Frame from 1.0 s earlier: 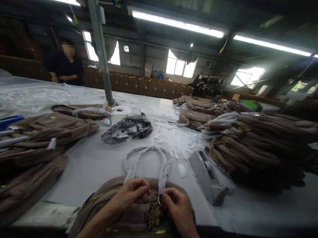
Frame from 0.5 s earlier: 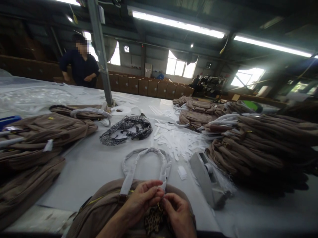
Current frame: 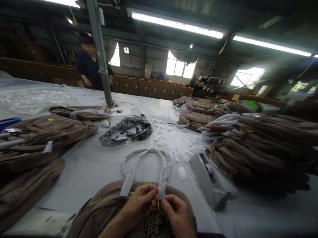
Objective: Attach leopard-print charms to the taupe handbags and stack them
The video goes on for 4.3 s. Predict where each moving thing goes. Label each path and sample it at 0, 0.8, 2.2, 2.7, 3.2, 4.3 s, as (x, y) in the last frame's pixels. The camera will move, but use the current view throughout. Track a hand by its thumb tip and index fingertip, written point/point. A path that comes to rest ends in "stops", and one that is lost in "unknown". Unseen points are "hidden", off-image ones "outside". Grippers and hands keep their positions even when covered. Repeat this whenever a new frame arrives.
taupe handbag with white-wrapped handles: (133, 212) (134, 211) (135, 205) (135, 206) (137, 216) (139, 220)
left hand: (158, 190)/(158, 192) (160, 192)/(158, 197) (157, 203)/(161, 204) (158, 205)/(162, 202) (158, 201)/(161, 203) (126, 150)/(124, 149)

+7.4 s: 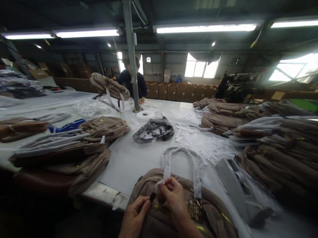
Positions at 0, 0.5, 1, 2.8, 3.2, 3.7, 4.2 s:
taupe handbag with white-wrapped handles: (181, 206) (179, 205) (179, 205) (176, 196) (183, 204) stops
small white wrapping paper: (160, 187) (155, 190) (150, 198) (151, 196) (154, 192) (154, 194) (156, 192)
left hand: (152, 201)/(156, 199) (151, 201)/(155, 200) (148, 203)/(149, 194) (152, 199)/(154, 200) (153, 196)/(156, 199) (154, 198)/(154, 199) (154, 203)/(155, 201)
right hand: (160, 184)/(164, 187) (157, 186)/(159, 188) (154, 197)/(149, 197) (154, 197)/(152, 201) (156, 197)/(152, 197) (156, 195)/(153, 198) (157, 195)/(153, 199)

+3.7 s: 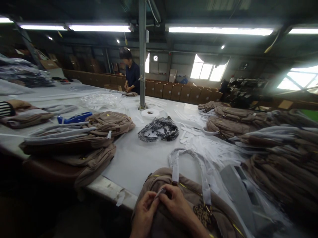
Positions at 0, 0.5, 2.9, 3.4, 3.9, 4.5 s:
strip of clear tape: hidden hidden (262, 203) (272, 223) hidden hidden
right hand: (162, 194)/(159, 197) (163, 194)/(159, 198) (268, 207)/(264, 210) (282, 228)/(275, 231) (237, 223)/(232, 223) (163, 200)/(161, 207)

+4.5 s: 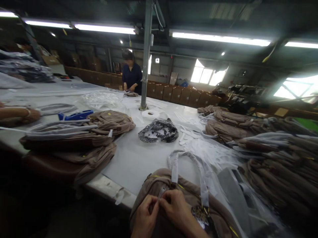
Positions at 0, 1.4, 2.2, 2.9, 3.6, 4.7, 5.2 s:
taupe handbag with white-wrapped handles: (184, 206) (185, 205) (184, 207) (184, 207) (184, 206) (193, 213) (195, 206)
small white wrapping paper: (161, 194) (161, 195) (158, 197) (165, 199) (167, 194) hidden hidden
left hand: (159, 201)/(160, 206) (161, 201)/(161, 209) (159, 203)/(158, 209) (159, 203)/(162, 208) (159, 211)/(166, 203) (161, 194)/(160, 189) unknown
right hand: (163, 200)/(160, 207) (165, 202)/(165, 209) (165, 208)/(162, 195) (166, 201)/(165, 202) (164, 194)/(165, 195) (169, 192)/(167, 189) (178, 192)/(174, 191)

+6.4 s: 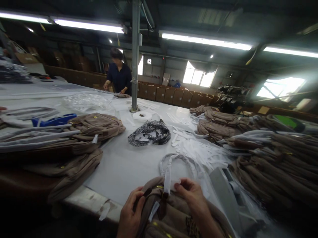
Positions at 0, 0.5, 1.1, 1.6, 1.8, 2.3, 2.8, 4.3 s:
small white wrapping paper: (175, 187) (159, 188) (148, 189) (142, 189) (139, 191) (139, 193) (140, 191) (146, 188)
left hand: (144, 197)/(145, 195) (144, 197)/(145, 196) (143, 196)/(146, 196) (138, 196)/(139, 187) (138, 195)/(141, 191) (137, 197)/(136, 190) (139, 195)/(140, 195) (142, 208)/(146, 195)
right hand: (176, 183)/(176, 184) (159, 181)/(160, 183) (149, 188)/(145, 188) (146, 189)/(141, 182) (146, 191)/(141, 182) (141, 192)/(136, 195) (142, 195)/(137, 191) (147, 189)/(144, 195)

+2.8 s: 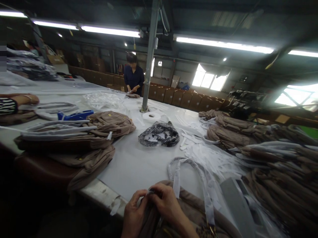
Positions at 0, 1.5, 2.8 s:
taupe handbag with white-wrapped handles: (190, 216) (190, 217) (193, 227)
left hand: (149, 195)/(149, 195) (151, 210)/(156, 196) (154, 197)/(153, 201)
right hand: (152, 196)/(148, 191) (157, 190)/(154, 197) (176, 210)/(171, 207)

